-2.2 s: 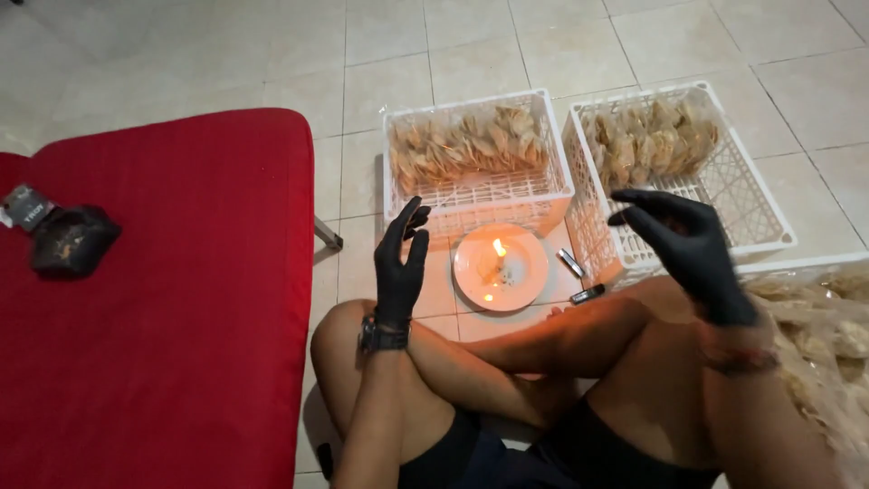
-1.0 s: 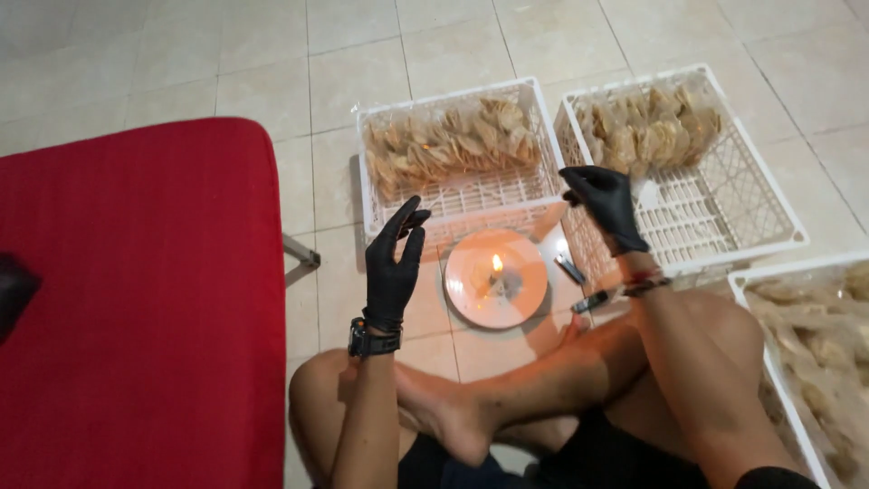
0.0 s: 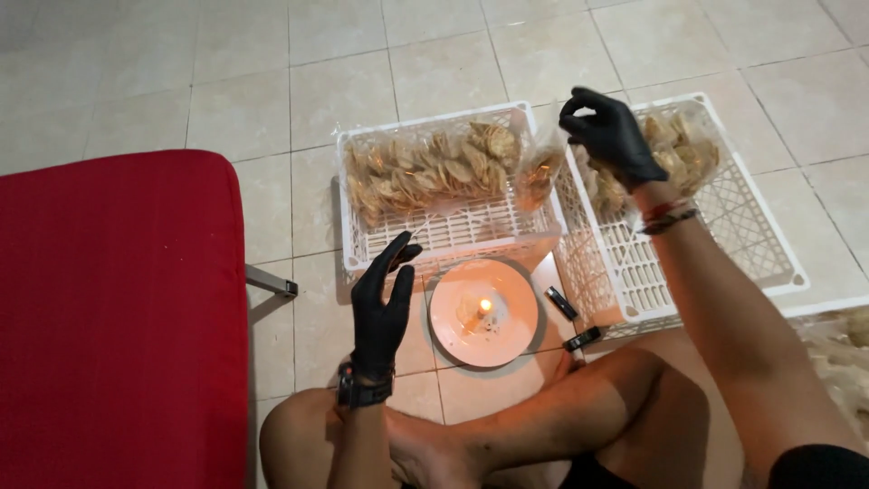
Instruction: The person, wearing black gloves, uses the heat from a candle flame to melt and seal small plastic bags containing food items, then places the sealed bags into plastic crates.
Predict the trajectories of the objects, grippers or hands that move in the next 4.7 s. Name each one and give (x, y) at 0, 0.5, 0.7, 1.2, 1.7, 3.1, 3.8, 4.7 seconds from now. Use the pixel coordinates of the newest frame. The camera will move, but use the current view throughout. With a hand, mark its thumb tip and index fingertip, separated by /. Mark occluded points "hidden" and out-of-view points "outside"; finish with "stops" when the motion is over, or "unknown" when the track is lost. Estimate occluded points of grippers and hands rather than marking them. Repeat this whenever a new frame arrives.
small clear plastic bag of chips: (539, 174) (632, 304) (655, 404) (560, 465) (543, 454) (504, 463) (500, 453) (527, 454)
stack of round chips: hidden hidden hidden outside outside outside (629, 415) (563, 424)
left hand: (408, 266)/(407, 234) (589, 302)/(540, 213) (636, 422)/(611, 283) (579, 390)/(577, 372) (555, 393)/(561, 377) (499, 429)/(495, 425) (505, 431)/(500, 420) (524, 445)/(521, 428)
right hand: (560, 122)/(564, 107) (667, 222)/(661, 220) (692, 322)/(678, 321) (596, 366)/(583, 341) outside/(561, 472) outside (657, 431)/(642, 388) (574, 441)/(534, 401)

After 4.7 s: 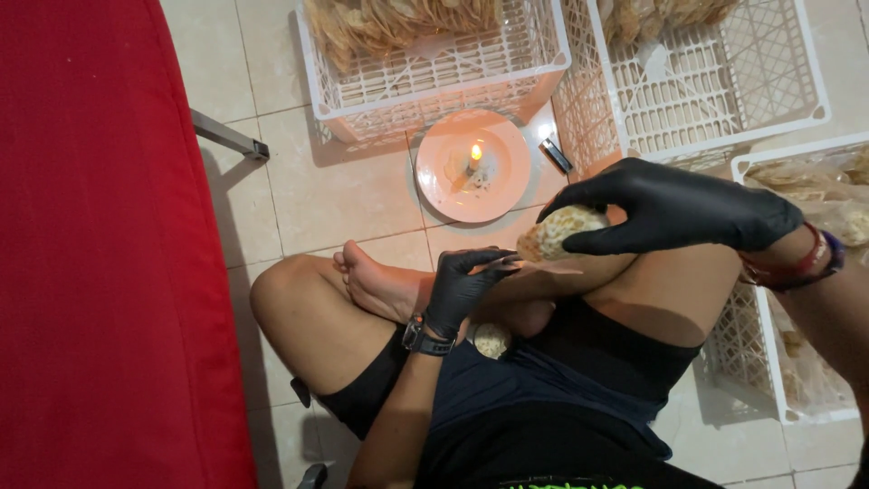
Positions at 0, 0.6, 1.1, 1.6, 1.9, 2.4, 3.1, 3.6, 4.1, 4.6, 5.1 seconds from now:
small clear plastic bag of chips: (523, 272) (522, 270) (523, 268) (519, 265) (521, 273) (497, 268) (505, 278) (510, 269) (519, 276) (520, 275) (499, 299)
stack of round chips: (563, 234) (548, 228) (553, 239) (522, 252) (521, 271) (499, 264) (506, 274) (513, 266) hidden hidden hidden
round pale chip: (492, 340) (492, 340) (492, 340) (492, 340) (492, 340) (492, 340) (478, 336) (597, 320) (545, 249) (517, 284) (495, 293)
left hand: (518, 271)/(516, 256) (514, 263)/(523, 254) (509, 257)/(518, 237) (496, 257)/(511, 246) (456, 260)/(456, 266) (466, 260)/(473, 260) (482, 254)/(503, 256) (484, 252)/(504, 234) (493, 257)/(510, 245) (484, 255)/(498, 252) (483, 252)/(499, 260)
right hand: (574, 247)/(534, 217) (553, 249)/(527, 224) (554, 242)/(530, 226) (560, 277)/(534, 221) (531, 253)/(530, 243) (547, 332)/(549, 320) (477, 343)/(483, 335) (687, 343)/(520, 314) (583, 243)/(532, 216) (539, 270)/(520, 251) (505, 265)/(492, 257)

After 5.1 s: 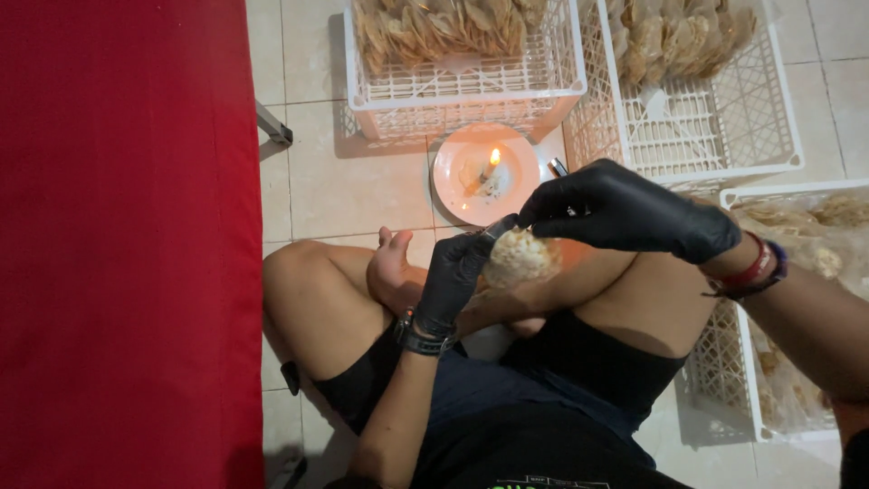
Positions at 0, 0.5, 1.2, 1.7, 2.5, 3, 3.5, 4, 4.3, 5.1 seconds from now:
small clear plastic bag of chips: (516, 269) (521, 249) (544, 218) (528, 209) (542, 203) (563, 198) (532, 226) (529, 217) (540, 201) (555, 224)
round pale chip: (517, 257) (528, 232) (551, 193) (533, 191) (545, 198) (579, 178) (538, 215) (533, 198) (550, 181) (563, 210)
left hand: (504, 227)/(515, 240) (503, 212)/(516, 214) (526, 256)/(514, 192) (543, 262)/(533, 221) (448, 163)/(399, 148) (600, 83)/(537, 72) (540, 276)/(538, 216) (517, 221)/(512, 196) (519, 166)/(526, 161) (542, 195)/(532, 180)
right hand: (529, 232)/(517, 224) (532, 205)/(535, 190) (573, 150)/(576, 156) (536, 168)/(540, 160) (632, 161)/(622, 131) (681, 105)/(689, 30) (549, 208)/(561, 154) (555, 169)/(552, 168) (572, 152)/(566, 154) (581, 174)/(588, 178)

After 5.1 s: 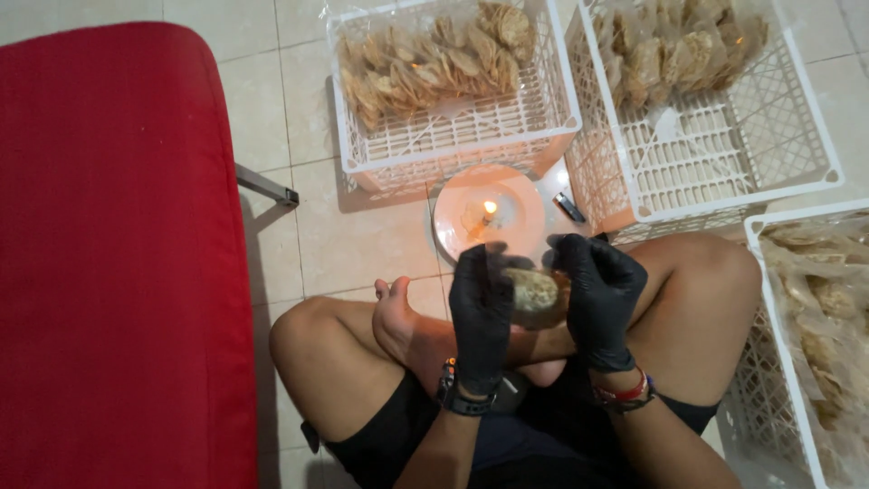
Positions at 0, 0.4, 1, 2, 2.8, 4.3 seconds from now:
small clear plastic bag of chips: (535, 292) (532, 300) (538, 316) (518, 305) (509, 315) (609, 298)
round pale chip: (531, 291) (525, 298) (534, 305) (513, 307) (501, 325) hidden
left hand: (512, 270)/(506, 249) (494, 261)/(513, 259) (527, 305)/(517, 259) (478, 260)/(502, 262) (528, 325)/(499, 284) (598, 279)/(630, 262)
right hand: (561, 234)/(569, 237) (555, 238)/(551, 245) (553, 261)/(554, 259) (568, 243)/(557, 222) (571, 307)/(563, 294) (668, 279)/(640, 282)

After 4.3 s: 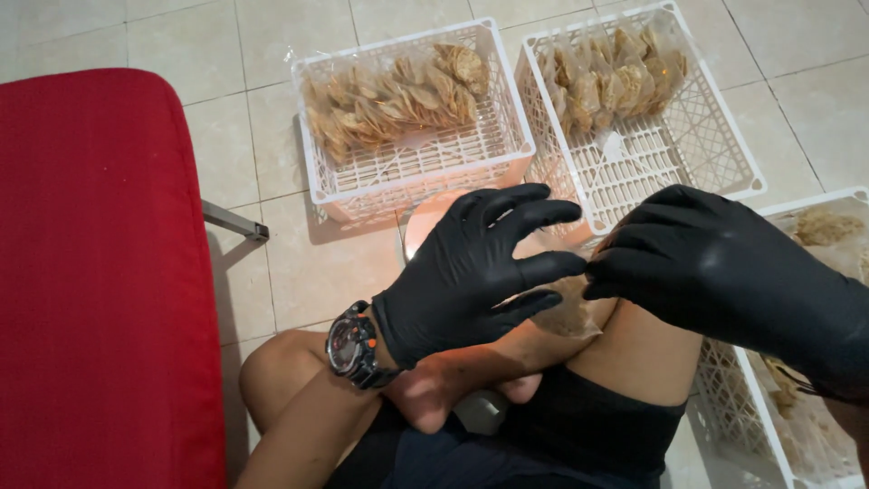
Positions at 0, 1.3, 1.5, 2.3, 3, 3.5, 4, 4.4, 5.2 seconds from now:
small clear plastic bag of chips: (568, 299) (563, 301) (571, 289) (497, 338) (480, 350) (480, 349) (477, 345) (483, 339) (489, 341)
round pale chip: hidden hidden hidden (495, 325) (477, 336) (478, 336) (474, 336) (481, 330) (483, 331)
left hand: (554, 280)/(581, 262) (528, 294)/(497, 310) (521, 302)/(510, 305) (477, 300)/(479, 291) (444, 307)/(458, 312) (458, 308)/(461, 309) (450, 301)/(460, 309) (464, 300)/(466, 301) (456, 313)/(465, 310)
right hand: (620, 277)/(595, 283) (599, 331)/(626, 298) (588, 312)/(601, 237) (508, 289)/(508, 301) (483, 302)/(486, 310) (485, 288)/(485, 302) (476, 292)/(478, 299) (482, 287)/(482, 285) (496, 294)/(493, 300)

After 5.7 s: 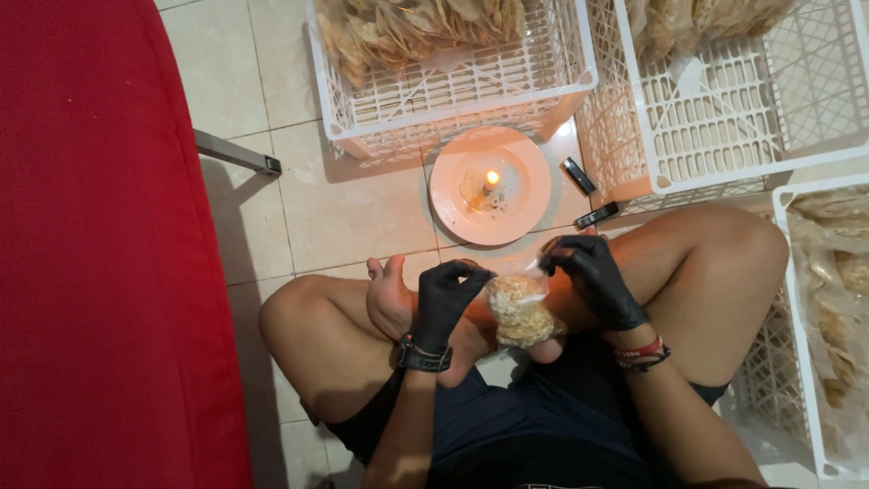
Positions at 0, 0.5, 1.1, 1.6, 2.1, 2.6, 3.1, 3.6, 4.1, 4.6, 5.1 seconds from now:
left hand: (490, 275)/(483, 276) (507, 284)/(501, 278) (515, 266)/(510, 264) (504, 266)/(504, 262) (491, 251)/(490, 251) (496, 256)/(493, 253) (493, 260)/(490, 258) (497, 271)/(496, 267) (495, 271)/(494, 268) (488, 260)/(487, 259) (480, 249)/(479, 255)
right hand: (550, 241)/(544, 256) (518, 270)/(527, 269) (523, 267)/(530, 268) (533, 263)/(539, 259) (559, 225)/(536, 221) (520, 265)/(513, 245) (508, 259)/(516, 245) (538, 258)/(535, 253) (543, 229)/(543, 214) (526, 244)/(531, 253) (521, 258)/(514, 235)

